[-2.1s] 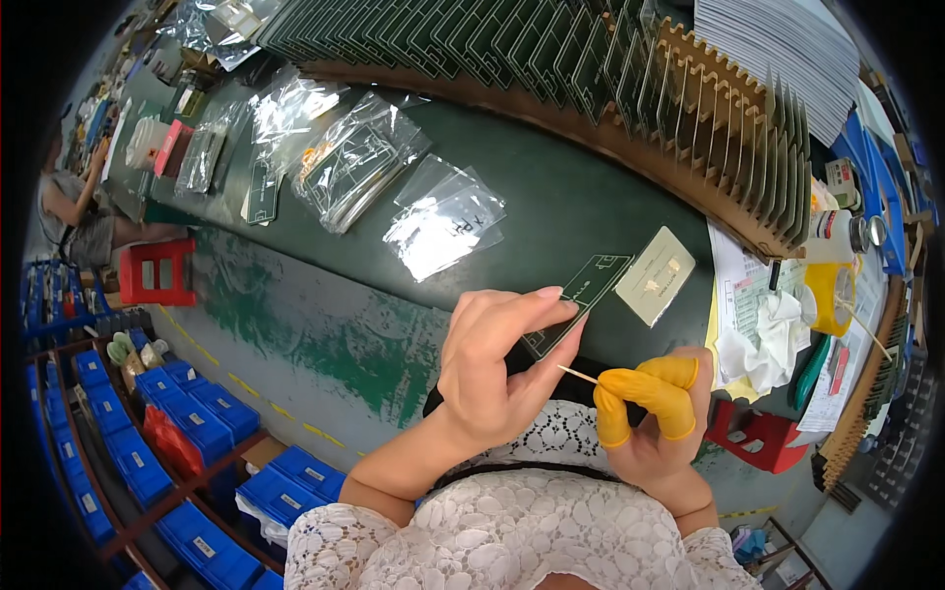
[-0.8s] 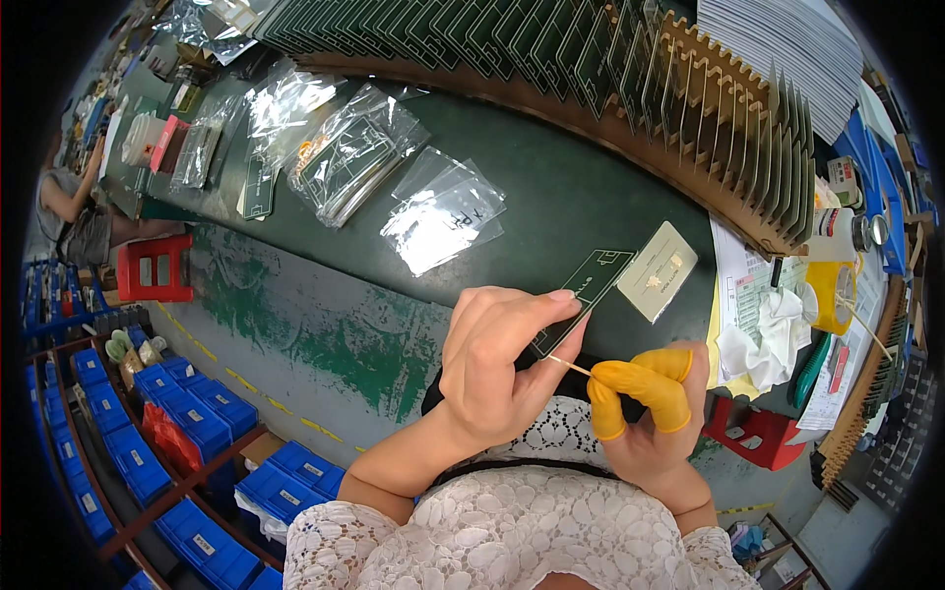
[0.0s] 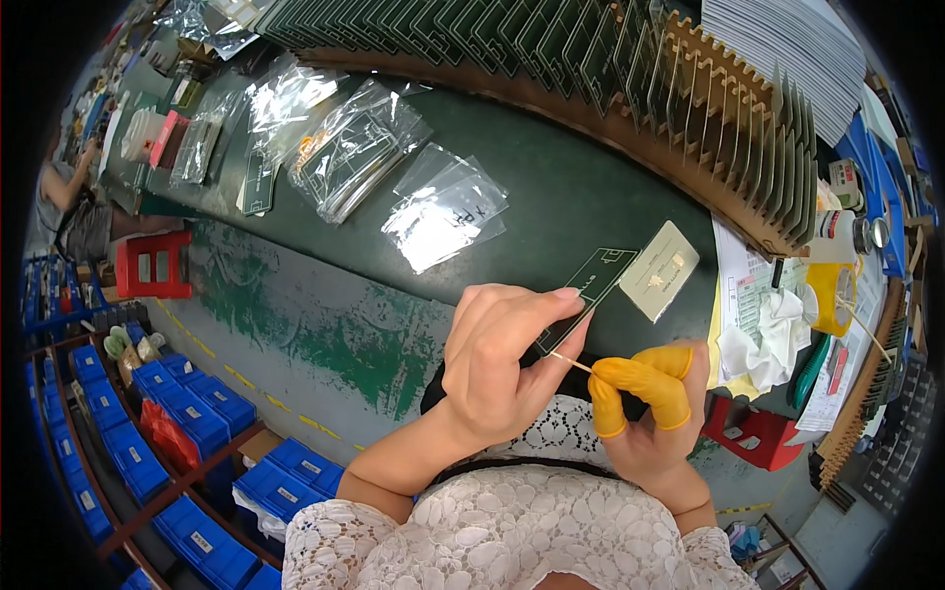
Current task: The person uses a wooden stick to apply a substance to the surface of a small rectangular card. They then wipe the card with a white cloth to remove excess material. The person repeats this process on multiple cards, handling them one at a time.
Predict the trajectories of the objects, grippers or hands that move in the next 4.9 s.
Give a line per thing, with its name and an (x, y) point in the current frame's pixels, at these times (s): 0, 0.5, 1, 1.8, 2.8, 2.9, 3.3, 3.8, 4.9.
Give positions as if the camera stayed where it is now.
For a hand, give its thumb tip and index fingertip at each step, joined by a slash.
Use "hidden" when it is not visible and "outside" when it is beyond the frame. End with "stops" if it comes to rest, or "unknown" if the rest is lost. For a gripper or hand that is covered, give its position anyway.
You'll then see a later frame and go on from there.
green and cream printed card: (585, 301) (585, 299) (585, 297) (570, 284) (583, 298) (582, 298) (585, 299) hidden (585, 298)
wooden toothpick: (577, 364) (581, 361) (570, 366) (669, 296) (580, 355) stops
left hand: (568, 315)/(558, 289) (576, 318)/(564, 294) (570, 309)/(560, 284) (559, 300)/(537, 265) (567, 309)/(555, 281) stops
right hand: (586, 387)/(602, 366) (588, 383)/(605, 365) (585, 387)/(598, 371) (675, 320)/(688, 307) (594, 378)/(611, 356) (593, 377)/(609, 355) (594, 380)/(612, 356) (592, 379)/(609, 356) (591, 382)/(606, 360)

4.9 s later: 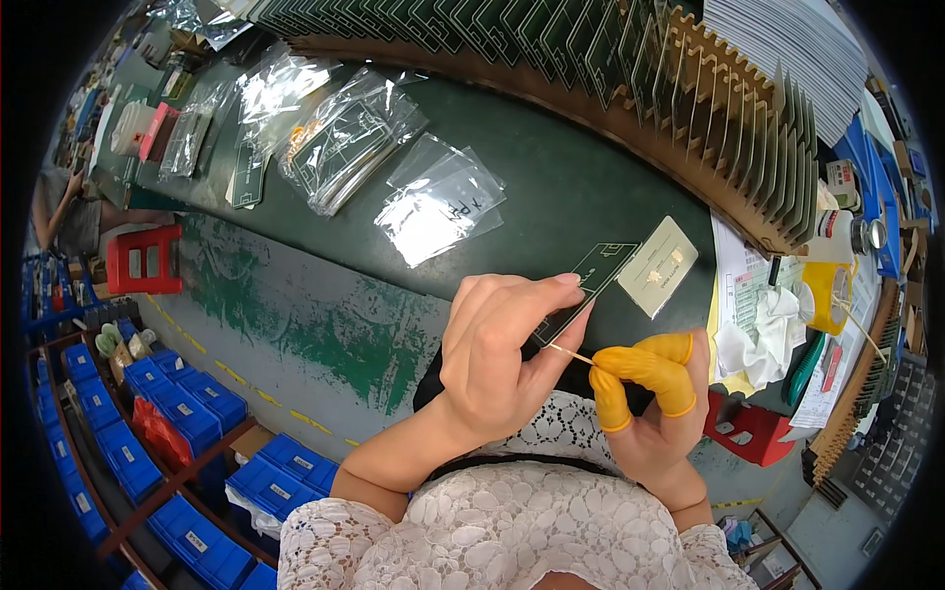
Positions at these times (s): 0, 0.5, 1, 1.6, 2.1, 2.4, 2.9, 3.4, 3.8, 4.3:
green and cream printed card: (586, 294) (587, 293) (585, 295) (583, 296) (556, 280) (561, 275) (602, 313) (636, 360) (671, 357) (648, 328)
wooden toothpick: (576, 355) (577, 354) (581, 354) (585, 346) (677, 293) (663, 296) stops
left hand: (569, 305)/(558, 278) (571, 305)/(560, 277) (569, 305)/(558, 278) (565, 309)/(555, 278) (545, 291)/(502, 243) (544, 286)/(504, 234) (585, 317)/(570, 248) (620, 380)/(623, 264) (660, 383)/(663, 266) (618, 358)/(648, 298)
right hand: (590, 379)/(606, 357) (590, 378)/(606, 356) (592, 378)/(610, 353) (594, 371)/(614, 350) (678, 315)/(696, 303) (664, 316)/(680, 303) (682, 349)/(730, 296) (650, 364)/(693, 278) (673, 367)/(748, 251) (656, 355)/(731, 267)

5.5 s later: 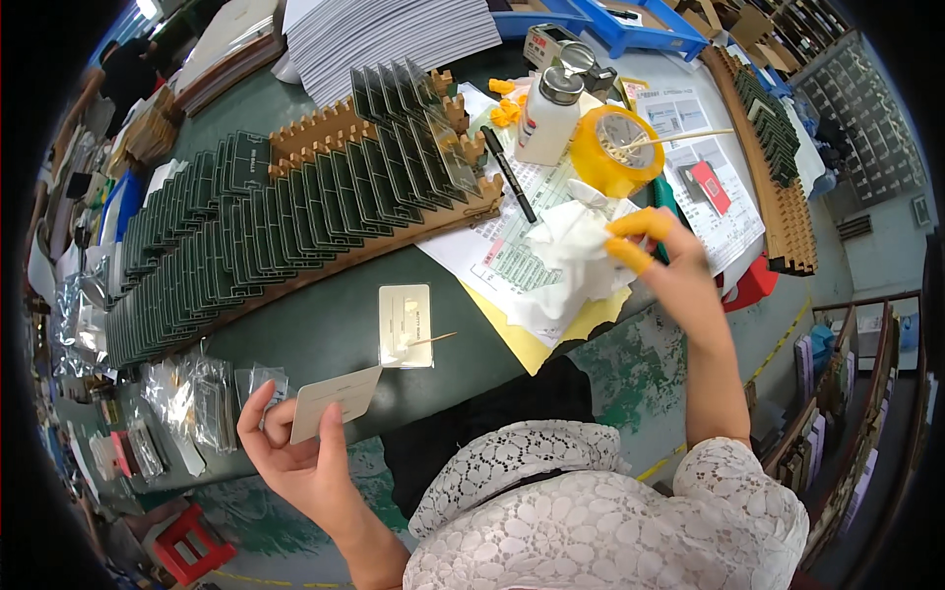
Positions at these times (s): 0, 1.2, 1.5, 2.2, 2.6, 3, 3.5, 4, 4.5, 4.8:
green and cream printed card: (334, 403) (328, 423) (338, 413) (364, 408) (364, 406) (364, 408) (382, 411) (414, 412) (413, 409) (424, 407)
white wiping cloth: (573, 248) (569, 245) (589, 255) (570, 257) (574, 257) (587, 256) (609, 128) (573, 183) (526, 254) (494, 302)
left hand: (332, 408)/(267, 380) (322, 428)/(267, 404) (331, 421)/(272, 391) (361, 415)/(299, 377) (359, 406)/(295, 375) (359, 409)/(296, 378) (379, 414)/(323, 378) (409, 415)/(382, 365) (407, 408)/(378, 360) (425, 409)/(380, 360)
right hand: (612, 252)/(613, 234) (628, 244)/(630, 229) (630, 260)/(622, 248) (596, 279)/(600, 252) (604, 285)/(610, 275) (637, 253)/(639, 246) (617, 114)/(602, 91) (621, 92)/(600, 74) (608, 142)/(576, 113) (516, 338)/(481, 343)

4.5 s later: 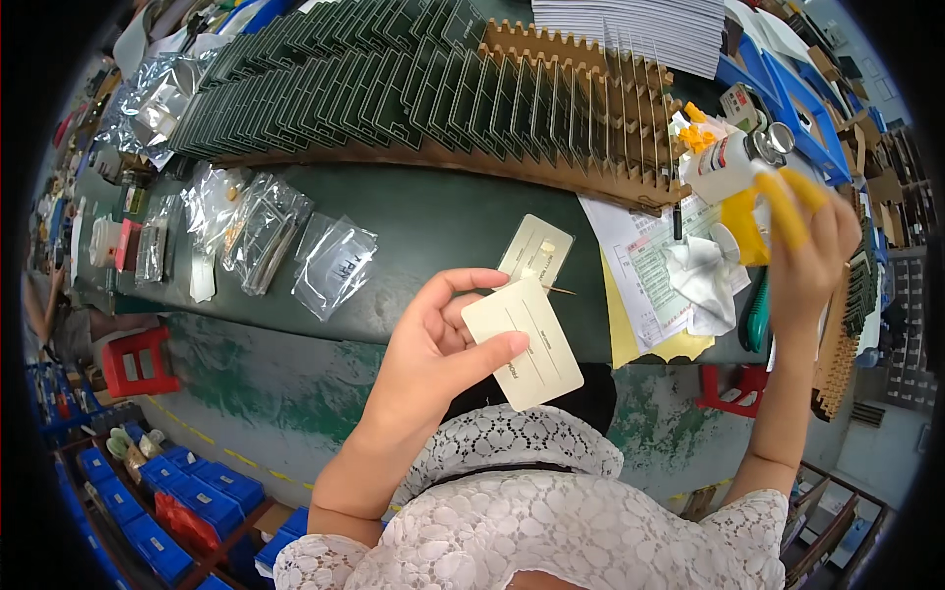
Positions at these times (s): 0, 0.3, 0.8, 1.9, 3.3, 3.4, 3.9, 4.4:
green and cream printed card: (523, 344) (538, 347) (537, 357) (523, 370) (514, 364) (509, 356) (497, 337) (502, 337)
white wiping cloth: (694, 262) (649, 287) (612, 308) (694, 279) (620, 317) (618, 314) (615, 334) (588, 341)
left hand: (525, 340)/(507, 279) (542, 349)/(513, 280) (541, 356)/(516, 286) (521, 410)/(530, 403) (516, 407)/(510, 424) (508, 398)/(514, 413) (501, 383)/(516, 392) (506, 387)/(514, 403)
right hand: (777, 218)/(773, 182) (648, 327)/(633, 315) (606, 361)/(610, 338) (689, 317)/(681, 286) (619, 329)/(605, 304) (618, 329)/(607, 298) (611, 370)/(604, 347) (595, 387)/(581, 365)

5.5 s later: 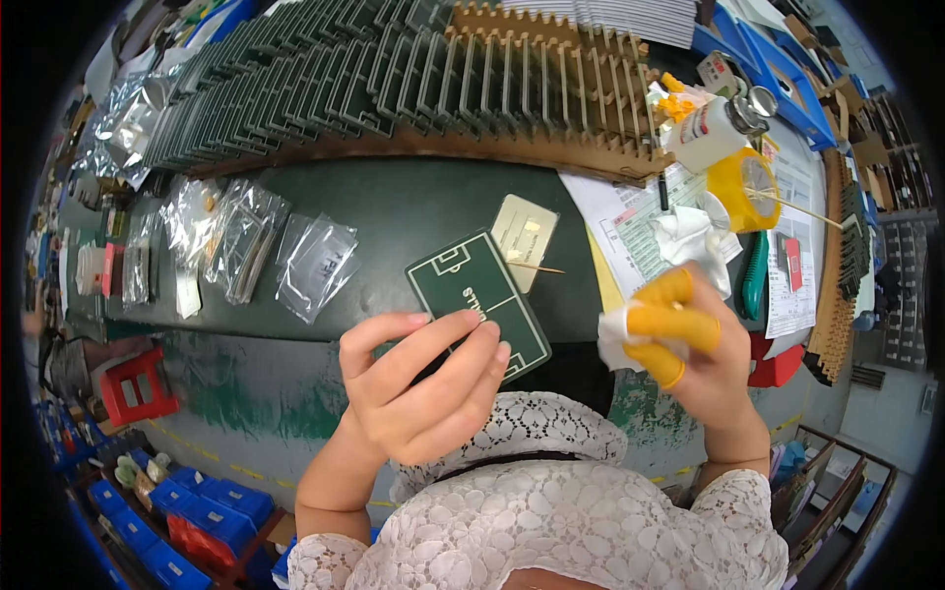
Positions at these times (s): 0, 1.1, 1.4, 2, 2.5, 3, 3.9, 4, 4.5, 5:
green and cream printed card: (478, 310) (577, 394) (588, 313) (533, 290) (463, 301) (455, 304) (462, 305) (468, 309) (519, 330) (545, 337)
white wiping cloth: (622, 336) (684, 255) (684, 255) (684, 255) (643, 271) (672, 274) (737, 275) (749, 263) (721, 240) (676, 208)
left hand: (487, 356)/(500, 359) (550, 447)/(557, 451) (448, 305)/(449, 261) (530, 307)/(516, 291) (453, 303)/(440, 263) (445, 305)/(435, 260) (448, 307)/(442, 265) (453, 309)/(449, 270) (514, 332)/(506, 312) (544, 345)/(539, 319)
right hand: (626, 356)/(618, 327) (578, 370)/(536, 258) (603, 292)/(597, 190) (577, 292)/(602, 199) (650, 260)/(658, 229) (710, 285)/(710, 272) (774, 239)/(740, 213) (785, 235)/(753, 207) (766, 145)/(754, 119) (664, 260)/(666, 243)

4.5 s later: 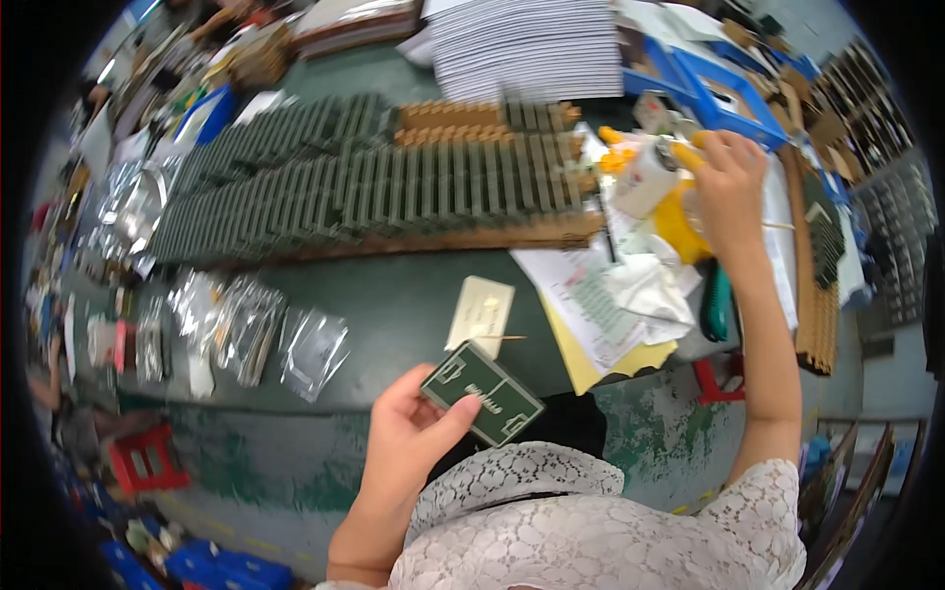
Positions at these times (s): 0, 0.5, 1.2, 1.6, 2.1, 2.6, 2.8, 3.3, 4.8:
green and cream printed card: (481, 394) (503, 397) (513, 399) (499, 395) (495, 392) (493, 393) (482, 385) (432, 350) (429, 350)
white wiping cloth: (651, 284) (592, 270) (534, 333) (565, 300) (549, 319) (531, 324) (543, 333) (573, 355) (683, 256)
left hand: (476, 396)/(469, 380) (502, 404)/(497, 383) (512, 404)/(507, 383) (500, 404)/(493, 381) (492, 399)/(488, 375) (493, 402)/(486, 380) (480, 391)/(470, 369) (422, 349)/(422, 333) (413, 350)/(414, 327)
right hand: (699, 172)/(684, 151) (599, 314)/(592, 301) (548, 388)/(543, 383) (569, 342)/(556, 324) (560, 363)/(537, 346) (543, 368)/(540, 350) (549, 380)/(547, 360) (585, 392)/(567, 383) (678, 238)/(686, 212)

